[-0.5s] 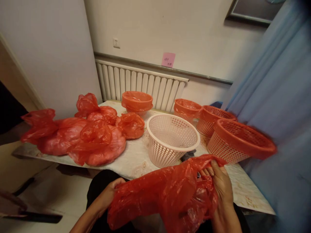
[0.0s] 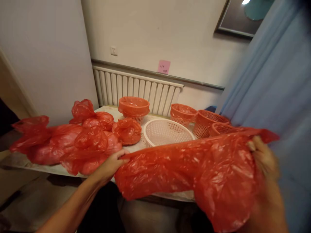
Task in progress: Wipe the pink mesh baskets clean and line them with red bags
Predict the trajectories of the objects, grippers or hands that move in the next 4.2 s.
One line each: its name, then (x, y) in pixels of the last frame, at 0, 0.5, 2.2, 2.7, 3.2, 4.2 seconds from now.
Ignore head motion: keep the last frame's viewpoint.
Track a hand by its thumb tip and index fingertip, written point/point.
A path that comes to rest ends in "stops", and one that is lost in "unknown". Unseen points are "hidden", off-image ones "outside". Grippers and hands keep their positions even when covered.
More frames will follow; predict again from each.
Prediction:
red plastic bag: (199, 172) (201, 125) (166, 134) (166, 137) stops

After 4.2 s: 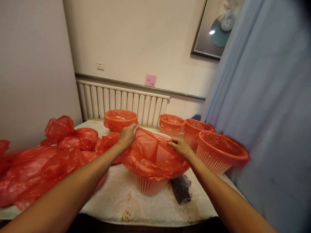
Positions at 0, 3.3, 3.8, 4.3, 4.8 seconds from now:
red plastic bag: (154, 156) (158, 152) (158, 156) stops
right hand: (168, 142)/(169, 147) (186, 168)/(189, 164) (180, 172)/(183, 166) (176, 176)/(178, 171) (172, 178)/(169, 168)

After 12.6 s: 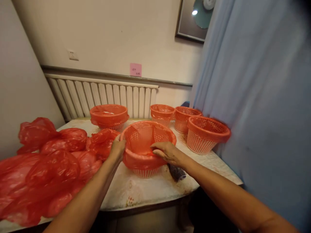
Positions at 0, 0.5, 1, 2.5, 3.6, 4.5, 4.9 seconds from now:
right hand: (153, 152)/(149, 150) (151, 159)/(155, 158) (151, 158)/(155, 158) (150, 157)/(155, 158) (155, 159)/(159, 161) stops

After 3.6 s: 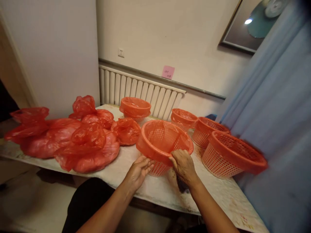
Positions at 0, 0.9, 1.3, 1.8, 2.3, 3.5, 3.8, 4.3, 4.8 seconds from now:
left hand: (149, 160)/(148, 157) (155, 165)/(153, 159) (149, 153)/(149, 152) (152, 162)/(151, 156) (139, 151)/(140, 152) unknown
right hand: (169, 156)/(172, 160) (169, 155)/(172, 160) (169, 156)/(172, 160) (169, 156)/(172, 160) (169, 156)/(172, 160) (169, 156)/(172, 160) (168, 156)/(172, 160) (168, 159)/(171, 162) (162, 154)/(165, 157)

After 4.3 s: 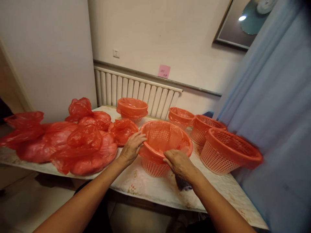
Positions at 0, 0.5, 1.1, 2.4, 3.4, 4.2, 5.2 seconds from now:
red plastic bag: (165, 140) (165, 139) (164, 140) (163, 139) (172, 140) stops
pale pink mesh basket: (163, 148) (163, 148) (163, 148) (162, 148) (171, 148) stops
left hand: (143, 144)/(141, 138) (141, 149)/(142, 148) (147, 152)/(147, 147) (155, 152)/(159, 153) (154, 146)/(153, 144) (161, 158)/(159, 155) unknown
right hand: (165, 158)/(167, 161) (158, 153)/(162, 157) (158, 153)/(161, 156) (167, 158)/(171, 160) (161, 151)/(166, 155) stops

